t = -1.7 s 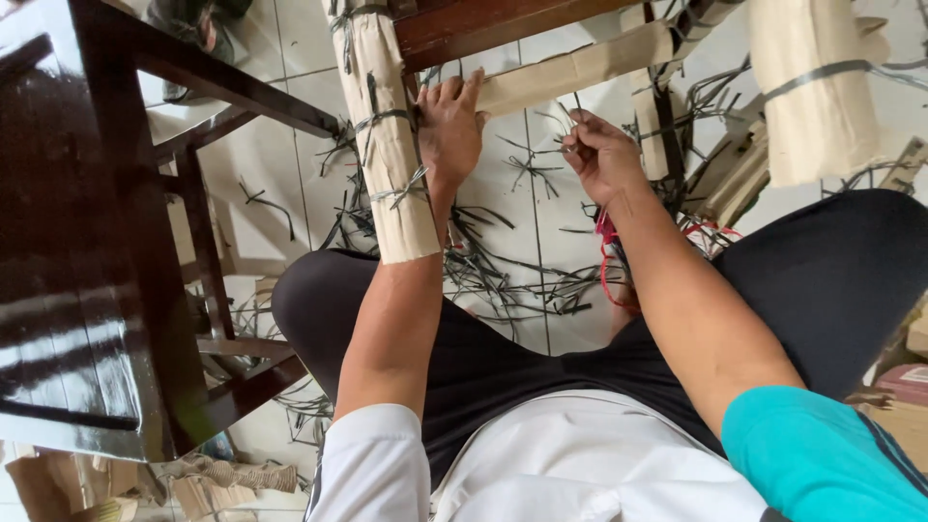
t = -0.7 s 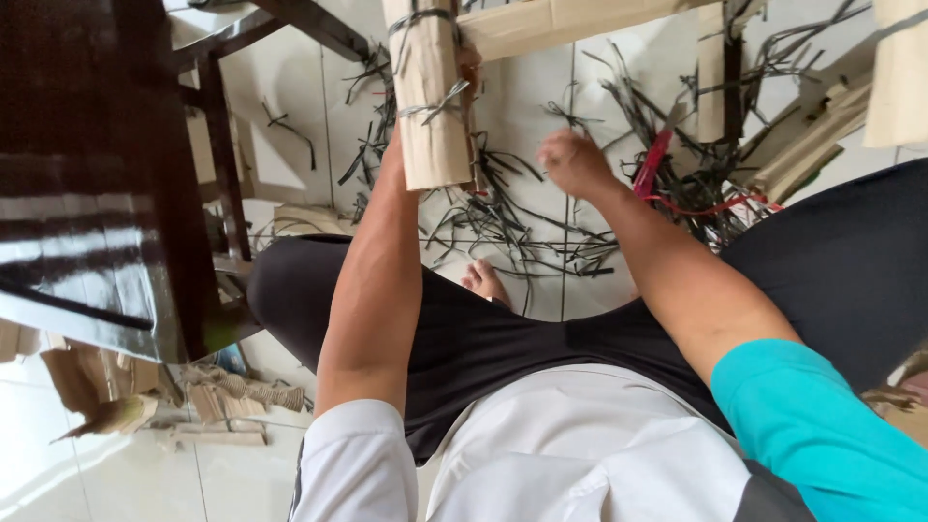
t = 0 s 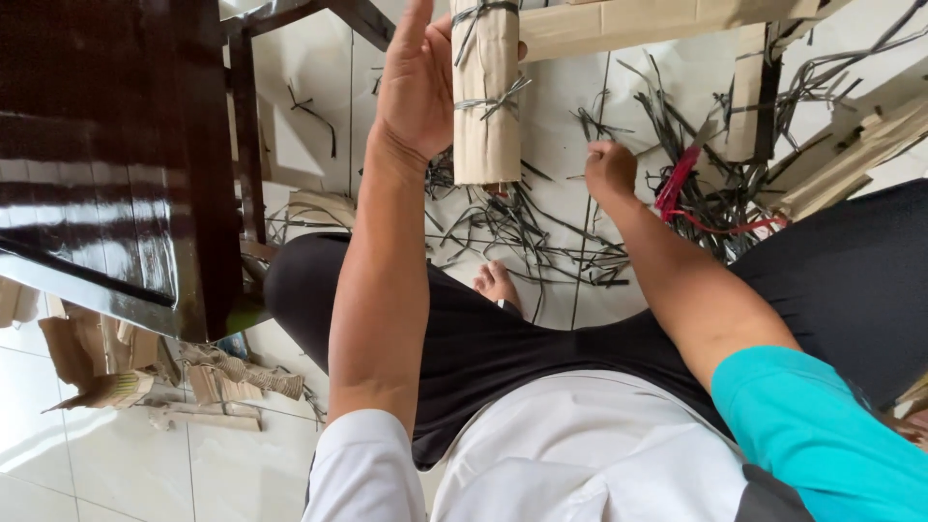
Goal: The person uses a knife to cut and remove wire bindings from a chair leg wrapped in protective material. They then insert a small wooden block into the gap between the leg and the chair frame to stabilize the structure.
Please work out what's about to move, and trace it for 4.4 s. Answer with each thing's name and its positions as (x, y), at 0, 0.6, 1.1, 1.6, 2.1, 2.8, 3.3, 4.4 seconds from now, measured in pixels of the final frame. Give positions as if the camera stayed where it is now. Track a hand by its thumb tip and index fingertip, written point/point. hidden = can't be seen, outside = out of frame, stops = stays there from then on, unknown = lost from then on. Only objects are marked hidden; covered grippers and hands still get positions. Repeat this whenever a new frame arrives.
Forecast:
tangled bundle of black and red ties: (710, 191) (710, 191) (710, 191) (710, 191) (710, 191) (707, 218) (709, 225) (704, 213)
left hand: outside/(509, 11) (446, 31)/(460, 64) (449, 52)/(468, 59) (411, 60)/(415, 48) (415, 51)/(421, 45) (482, 69)/(480, 68) (581, 105)/(569, 111) (604, 105)/(585, 121)
right hand: (599, 152)/(591, 146) (536, 232)/(507, 222) (578, 185)/(584, 151) (575, 185)/(577, 172) (562, 198)/(573, 208) (729, 163)/(732, 159) (725, 176)/(734, 189) (611, 217)/(607, 226)

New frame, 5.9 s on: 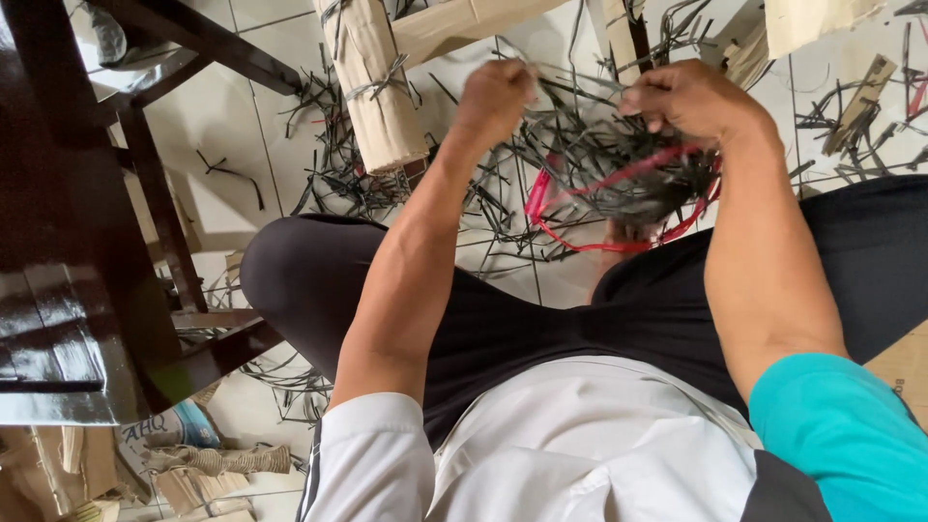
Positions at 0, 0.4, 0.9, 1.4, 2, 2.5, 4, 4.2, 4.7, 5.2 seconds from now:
tangled bundle of black and red ties: (624, 167) (623, 158) (622, 165) (622, 170) (627, 171) (631, 166) (596, 159) stops
black plastic tie strip: hidden hidden hidden hidden hidden (562, 36) (599, 2) (593, 8) (600, 8) (600, 10)
long narrow cardboard strip: (478, 17) (478, 17) (478, 17) (478, 17) (478, 17) (478, 17) outside outside outside (504, 7)
left hand: (528, 76)/(541, 88) (446, 65)/(467, 64) (469, 56)/(443, 33) (582, 89)/(591, 96) (621, 95)/(615, 56) (542, 41)/(551, 45) outside outside outside outside
right hand: (627, 96)/(624, 112) (663, 103)/(664, 122) (654, 96)/(658, 114) (626, 120)/(624, 127) (639, 116)/(639, 125) (706, 108)/(697, 100) (608, 1)/(599, 8) outside (602, 6)/(605, 13) (612, 3)/(610, 9)

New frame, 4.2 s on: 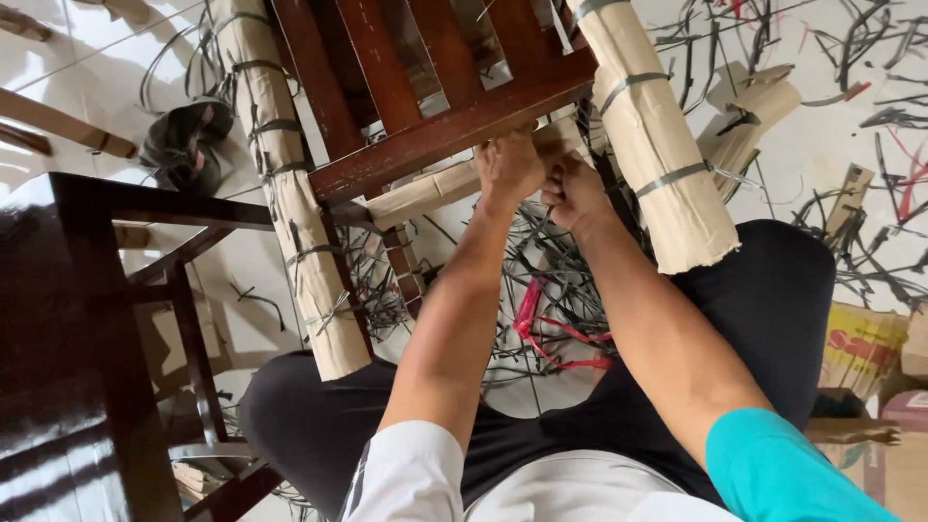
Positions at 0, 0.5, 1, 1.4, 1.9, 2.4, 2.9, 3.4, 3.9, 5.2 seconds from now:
black plastic tie strip: (548, 171) (556, 168) (560, 165) (560, 153) (561, 147) (563, 146) (558, 143) (546, 149) (551, 143) (543, 155)
left hand: (531, 155)/(536, 130) (542, 131)/(536, 132) (545, 137)/(543, 134) (543, 145)/(543, 144) (557, 145)/(559, 138) (554, 146)/(561, 147) (549, 147)/(557, 147) (545, 137)/(549, 136) (536, 142)/(540, 140) (538, 135)/(536, 128)
right hand: (558, 155)/(552, 162) (560, 163)/(560, 172) (566, 164)/(563, 172) (564, 159)/(551, 169) (572, 138)/(558, 160) (575, 153)/(572, 156) (571, 135)/(565, 146) (546, 151)/(557, 155) (540, 150)/(541, 133) (541, 142)/(543, 135)

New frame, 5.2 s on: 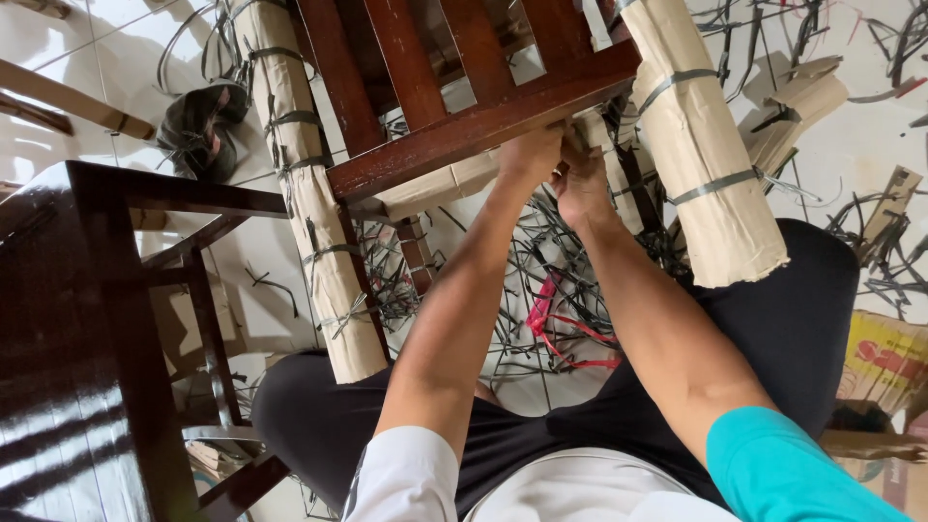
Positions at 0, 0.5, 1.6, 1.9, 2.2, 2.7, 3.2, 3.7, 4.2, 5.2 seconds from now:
black plastic tie strip: (566, 149) (575, 140) (560, 149) (562, 152) (559, 154) (564, 155) (566, 155) (566, 181) (535, 218) (533, 197)
left hand: (561, 130)/(559, 122) (566, 139)/(565, 126) (550, 152)/(559, 143) (554, 157)/(563, 149) (552, 163)/(563, 156) (564, 167)/(571, 158) (567, 177)/(566, 164) (563, 189)/(563, 178) (536, 189)/(539, 190) (528, 196)/(528, 183)
right hand: (563, 136)/(565, 129) (566, 137)/(574, 144) (567, 143)/(560, 136) (568, 152)/(573, 143) (570, 151)/(577, 156) (574, 137)/(571, 167) (573, 156)/(574, 171) (566, 170)/(562, 178) (541, 238)/(543, 230) (539, 263)/(545, 260)

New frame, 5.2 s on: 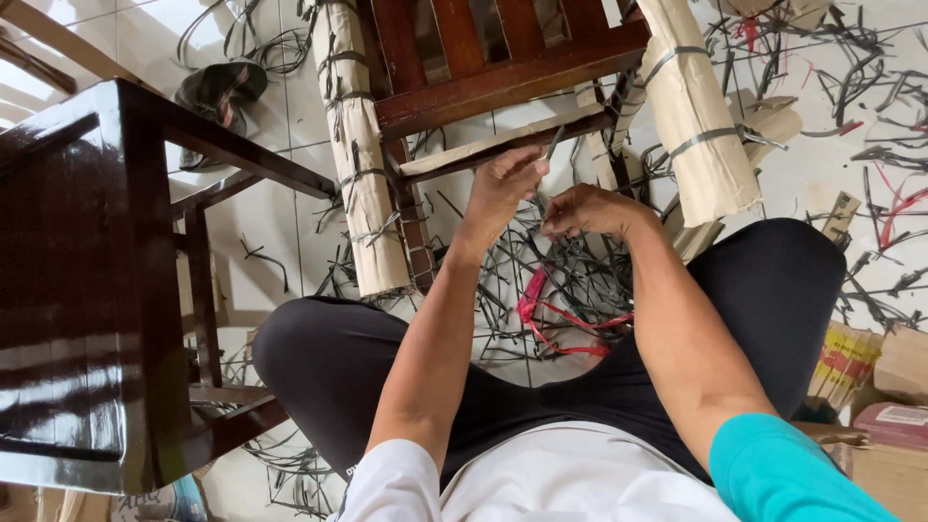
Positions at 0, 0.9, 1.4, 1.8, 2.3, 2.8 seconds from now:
left hand: (543, 158)/(540, 153) (547, 170)/(554, 170) (541, 165)/(548, 163) stops
right hand: (542, 230)/(547, 231) (561, 159)/(559, 162) (564, 169)/(557, 174) (557, 169)/(552, 174) (562, 167)/(557, 171) (558, 160)/(552, 157)

